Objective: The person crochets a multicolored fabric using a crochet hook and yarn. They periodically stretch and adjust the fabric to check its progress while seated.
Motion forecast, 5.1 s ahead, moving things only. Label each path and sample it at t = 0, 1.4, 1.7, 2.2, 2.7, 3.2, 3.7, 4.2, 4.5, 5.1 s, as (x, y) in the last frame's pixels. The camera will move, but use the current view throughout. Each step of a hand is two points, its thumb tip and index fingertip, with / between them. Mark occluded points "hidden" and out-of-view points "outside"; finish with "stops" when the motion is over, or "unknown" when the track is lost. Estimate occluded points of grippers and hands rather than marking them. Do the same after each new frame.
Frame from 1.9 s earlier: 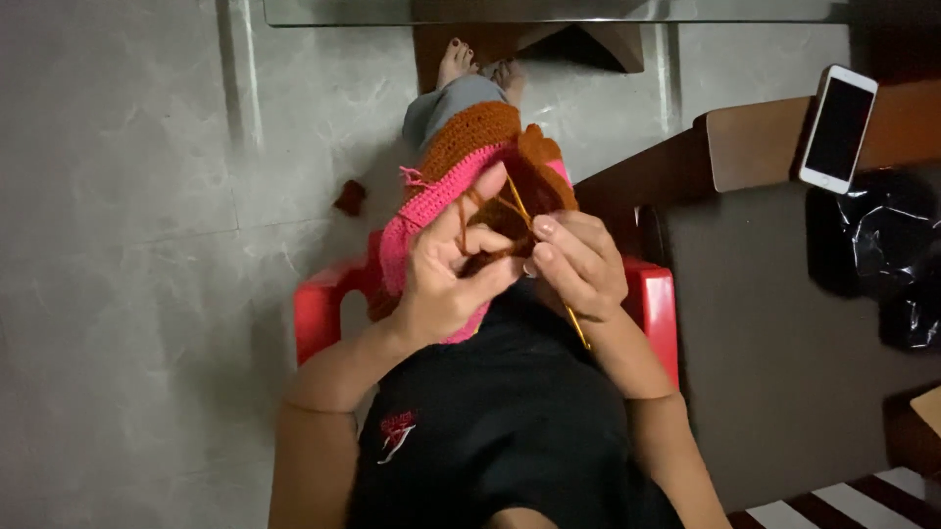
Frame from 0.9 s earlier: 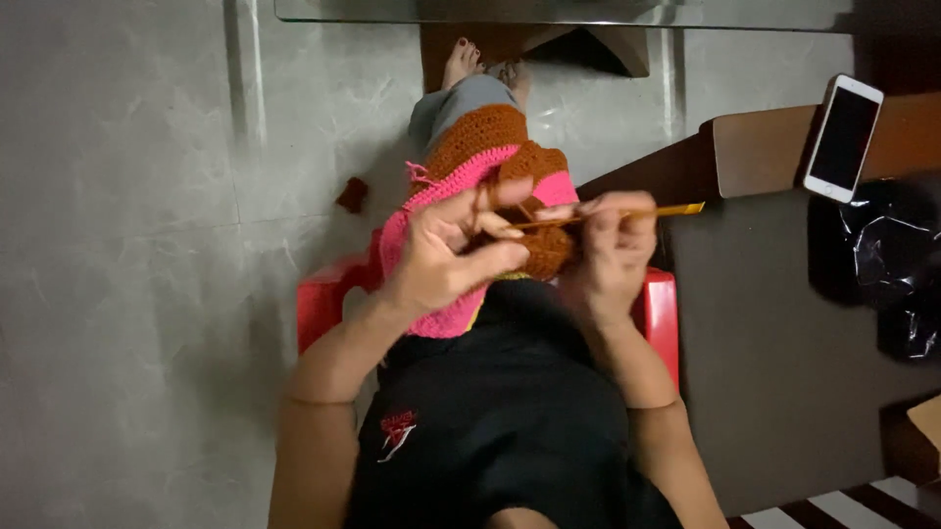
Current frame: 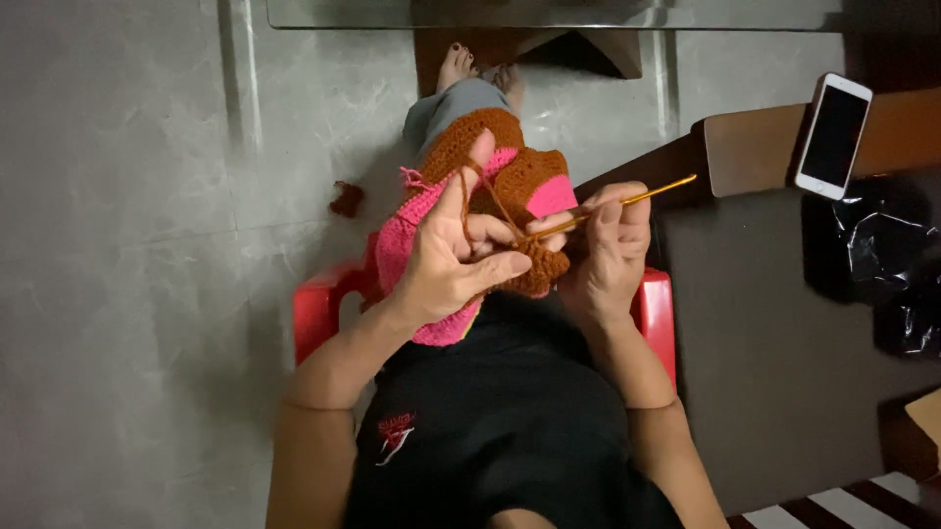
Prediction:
gold crochet hook: (606, 207) (518, 141) (556, 199) (580, 246) (594, 228) (599, 220) (563, 259) (599, 222) (594, 260) (608, 291)
left hand: (526, 265)/(478, 153) (456, 186)/(458, 189) (492, 219)/(492, 233) (512, 239)/(506, 249) (475, 221)/(469, 142) (462, 233)/(463, 248) (521, 254)/(460, 158) (507, 263)/(498, 160) (499, 246)/(485, 170) (497, 262)/(493, 186)
right hand: (616, 204)/(597, 208) (719, 236)/(644, 269) (545, 263)/(601, 141) (529, 247)/(517, 234) (563, 226)/(561, 226) (575, 222)/(573, 222) (529, 236)/(524, 230) (588, 220)/(573, 225) (556, 248)/(552, 251) (583, 285)/(557, 285)

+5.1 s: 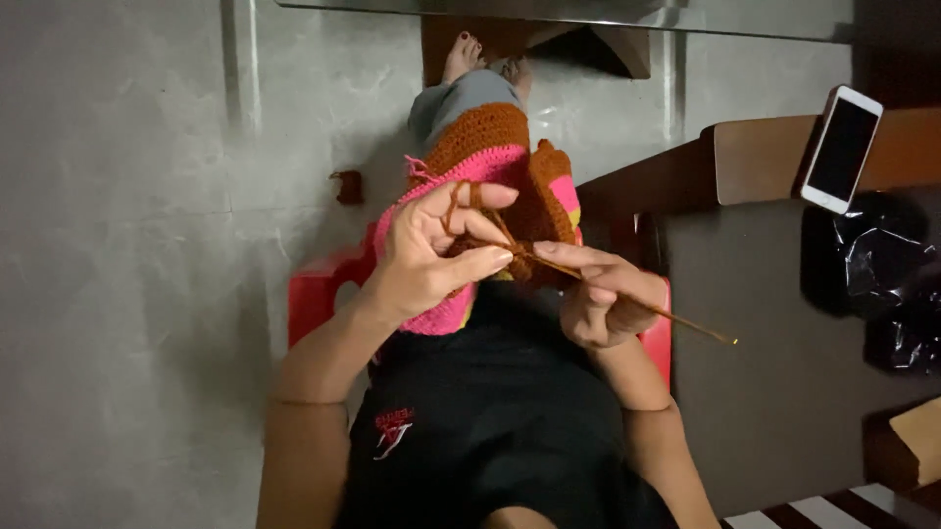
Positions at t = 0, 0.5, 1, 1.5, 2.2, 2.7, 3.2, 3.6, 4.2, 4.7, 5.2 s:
gold crochet hook: (620, 295) (557, 285) (615, 258) (632, 240) (559, 301) (636, 276) (566, 292) (637, 257) (623, 225) (593, 259) (611, 213)
left hand: (508, 261)/(508, 184) (525, 269)/(516, 175) (507, 273)/(518, 218) (486, 217)/(468, 226) (527, 269)/(504, 207) (499, 282)/(516, 185) (532, 284)/(511, 169) (503, 289)/(525, 210) (513, 278)/(518, 190) (521, 244)/(517, 164) (510, 255)/(516, 181)
right hand: (596, 289)/(568, 287) (531, 266)/(534, 267) (604, 264)/(580, 258) (622, 233)/(608, 241) (540, 287)/(530, 266) (614, 282)/(597, 273) (533, 272)/(536, 269) (630, 261)/(607, 258) (604, 220)/(601, 224) (567, 232)/(567, 220) (598, 210)/(587, 211)

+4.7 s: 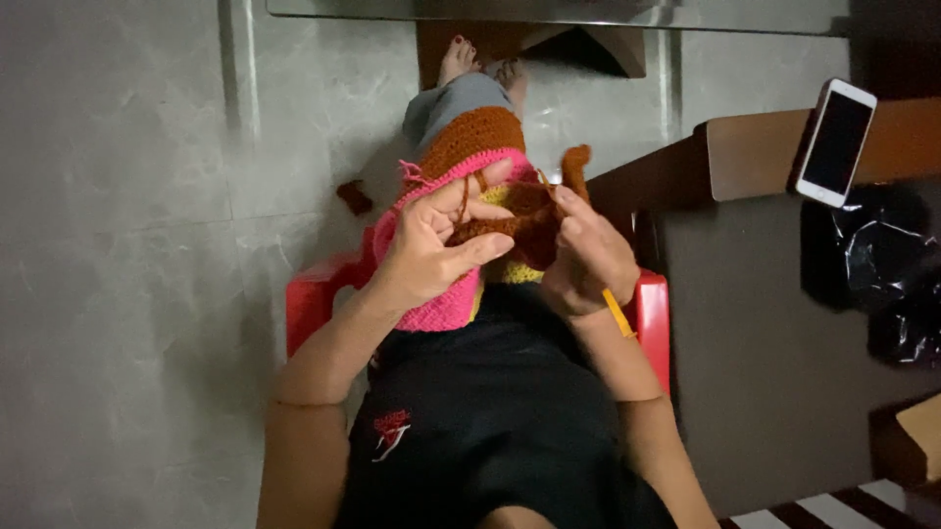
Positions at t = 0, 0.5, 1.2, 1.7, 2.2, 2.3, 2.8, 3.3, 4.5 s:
gold crochet hook: (585, 256) (602, 209) (600, 276) (587, 302) (601, 272) (588, 263) (618, 230) (596, 293) (557, 301)
small bundle of brown yarn: (354, 197) (354, 197) (354, 197) (354, 197) (354, 197) (354, 197) (350, 203) (339, 214) (339, 214)
left hand: (513, 242)/(508, 163) (503, 253)/(508, 180) (499, 268)/(507, 218) (510, 261)/(509, 211) (504, 260)/(507, 227) (508, 258)/(511, 223) (453, 220)/(454, 241) (528, 269)/(461, 156) (520, 279)/(490, 165)
right hand: (559, 229)/(558, 218) (590, 206)/(579, 208) (571, 266)/(554, 265) (552, 288)/(548, 267) (590, 263)/(571, 258) (570, 257)/(561, 253) (617, 227)/(597, 231) (550, 275)/(546, 267) (524, 282)/(531, 275)

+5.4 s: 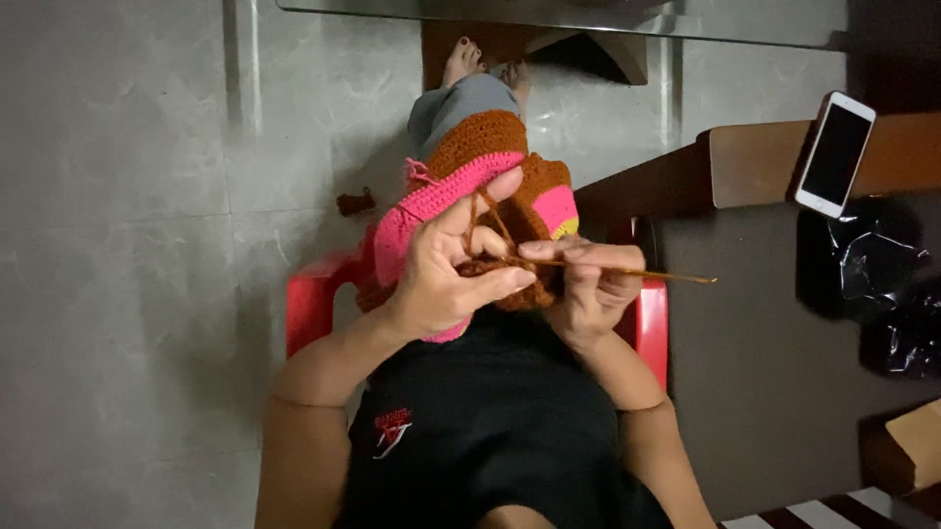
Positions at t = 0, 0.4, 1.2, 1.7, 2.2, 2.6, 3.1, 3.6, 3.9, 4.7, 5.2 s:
gold crochet hook: (610, 270) (577, 271) (624, 268) (626, 270) (629, 267) (630, 267) (629, 270) (618, 248) (582, 238) (601, 218) (588, 221)
left hand: (526, 275)/(513, 177) (527, 273)/(508, 156) (519, 274)/(512, 185) (523, 276)/(524, 244) (520, 264)/(521, 244) (519, 263)/(518, 246) (522, 266)/(521, 250) (522, 259)/(525, 244) (521, 234)/(524, 210) (530, 229)/(524, 185) (529, 238)/(529, 202)
right hand: (591, 265)/(577, 261) (557, 281)/(560, 266) (629, 267)/(611, 263) (623, 270)/(606, 263) (631, 269)/(612, 265) (629, 263)/(611, 263) (627, 267)/(607, 266) (614, 244)/(601, 244) (554, 234)/(569, 232) (599, 210)/(592, 211) (575, 219)/(567, 218)

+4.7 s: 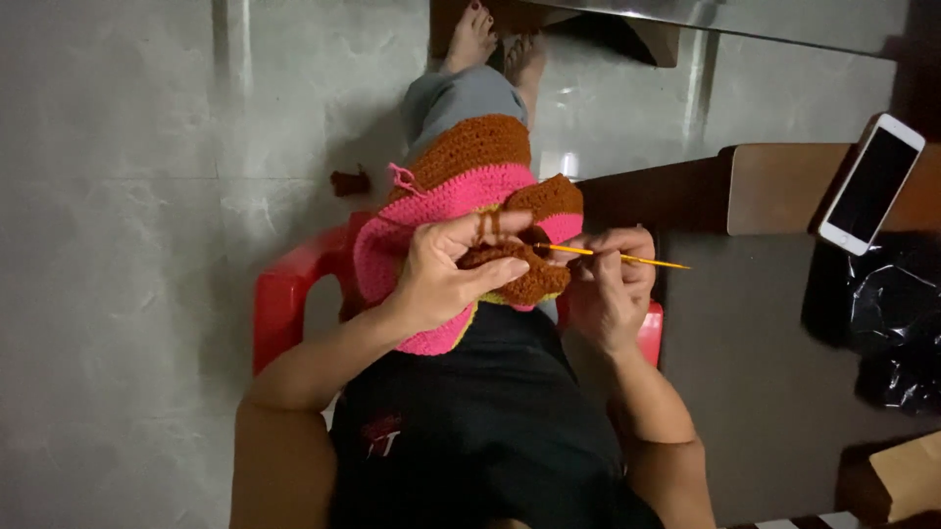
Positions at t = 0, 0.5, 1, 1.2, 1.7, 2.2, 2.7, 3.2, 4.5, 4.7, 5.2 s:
brown, pink and yellow crocheted fabric: (468, 217) (466, 225) (460, 229) (462, 229) (460, 231) (456, 234) (458, 232) (464, 231) (462, 268) (454, 279) (473, 294)
gold crochet hook: (610, 256) (595, 266) (559, 289) (557, 283) (540, 295) (537, 308) (582, 315) (630, 322) (600, 296) (613, 313) (635, 298)
left hand: (529, 268)/(527, 215) (527, 278)/(530, 236) (527, 287)/(530, 241) (527, 297)/(533, 240) (522, 289)/(523, 272) (527, 297)/(535, 275) (519, 278)/(518, 259) (517, 275)/(520, 249) (468, 226)/(445, 219) (418, 316)/(391, 341) (448, 249)/(426, 280)
right hand: (609, 247)/(601, 245) (581, 263)/(571, 260) (540, 270)/(531, 269) (552, 259)/(543, 258) (553, 270)/(542, 257) (545, 276)/(534, 273) (635, 305)/(609, 291) (628, 321)/(596, 305) (603, 310)/(573, 264) (585, 314)/(568, 269) (623, 303)/(608, 254)

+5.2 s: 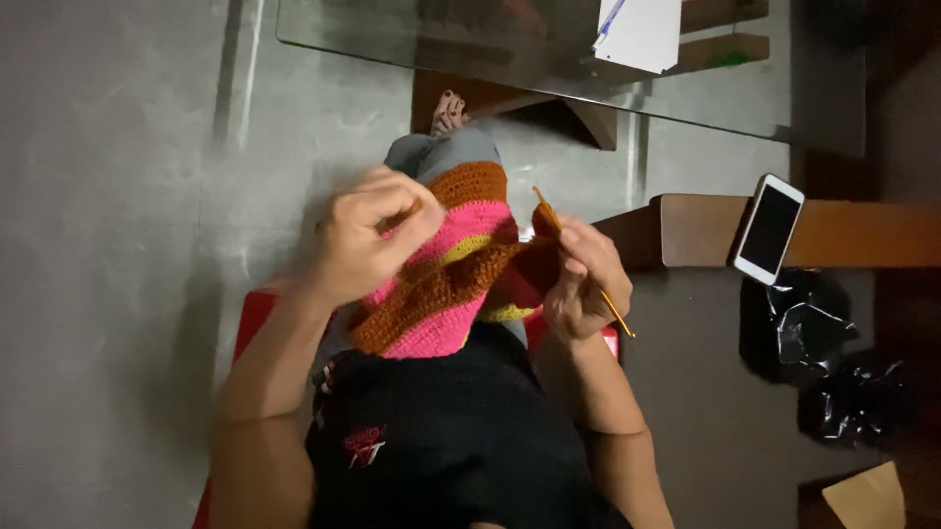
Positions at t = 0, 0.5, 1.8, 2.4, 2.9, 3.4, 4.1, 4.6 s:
brown, pink and yellow crocheted fabric: (453, 264) (452, 260) (423, 244) (428, 244) (422, 242) (421, 242) (424, 243) (428, 251)
gold crochet hook: (584, 263) (602, 261) (552, 256) (554, 246) (556, 275) (503, 298) (547, 278) (544, 255)
left hand: (435, 212)/(415, 241) (439, 199)/(410, 187) (474, 281)/(461, 181) (470, 287)/(469, 211) (462, 274)/(463, 215) (473, 285)/(473, 214) (468, 284)/(464, 248) (462, 304)/(425, 165)
right hand: (575, 263)/(562, 232) (603, 261)/(582, 239) (562, 258)/(528, 250) (569, 242)/(542, 239) (543, 272)/(526, 271) (485, 305)/(482, 287) (529, 273)/(515, 270) (539, 251)/(520, 256)

